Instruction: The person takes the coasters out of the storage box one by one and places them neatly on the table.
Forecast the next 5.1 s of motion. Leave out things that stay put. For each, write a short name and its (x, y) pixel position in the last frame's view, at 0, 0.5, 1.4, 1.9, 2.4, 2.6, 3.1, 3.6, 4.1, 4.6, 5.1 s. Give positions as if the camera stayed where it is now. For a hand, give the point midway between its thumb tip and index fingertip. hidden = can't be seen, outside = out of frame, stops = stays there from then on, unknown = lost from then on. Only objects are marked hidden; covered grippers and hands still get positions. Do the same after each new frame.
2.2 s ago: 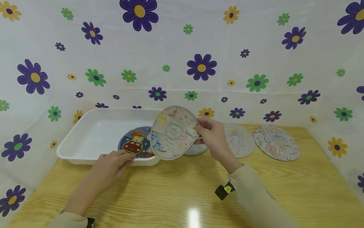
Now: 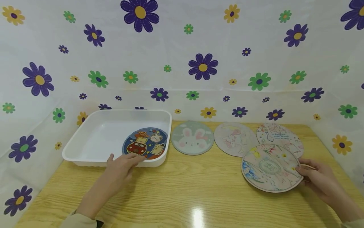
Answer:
pale floral round coaster: (271, 167) (273, 175) stops
right hand: (281, 160) (282, 168) (284, 172) (284, 172) (285, 171) (284, 171) (282, 170) stops

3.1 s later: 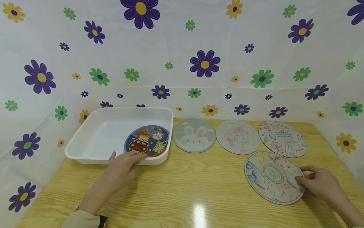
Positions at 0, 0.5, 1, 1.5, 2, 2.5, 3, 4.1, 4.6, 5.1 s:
left hand: (139, 156) (139, 156) (139, 156) (139, 156) (139, 156) (137, 157) (129, 160) (123, 158) stops
right hand: (284, 169) (284, 170) (284, 170) (284, 170) (282, 169) (269, 168) (261, 165) (240, 153) (229, 149) (217, 147)

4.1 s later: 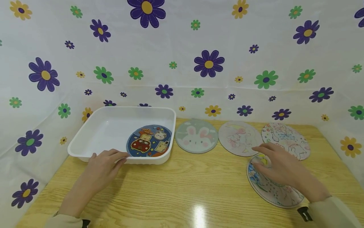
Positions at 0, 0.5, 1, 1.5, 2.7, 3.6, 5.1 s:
right hand: (243, 154) (231, 149) (219, 147) (209, 145) (175, 137) (147, 137) (148, 128)

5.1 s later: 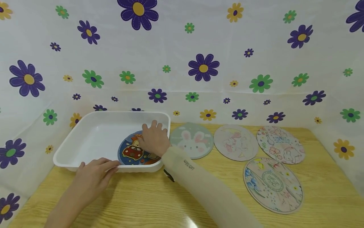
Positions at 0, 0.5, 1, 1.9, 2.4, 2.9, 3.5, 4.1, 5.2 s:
blue cartoon round coaster: (141, 148) (141, 148) (140, 147) (140, 146) (138, 144) (141, 137) (148, 132) (162, 133) (193, 146)
right hand: (141, 133) (145, 133) (144, 132) (140, 131) (141, 126) (148, 120) (159, 116) (174, 118) (205, 129)

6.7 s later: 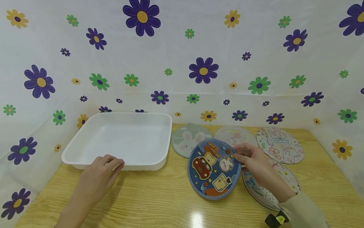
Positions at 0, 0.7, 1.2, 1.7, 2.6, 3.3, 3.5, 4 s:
blue cartoon round coaster: (214, 168) (217, 180) stops
right hand: (225, 149) (227, 164) (228, 169) (227, 168) (226, 164) (232, 167) (219, 173) unknown

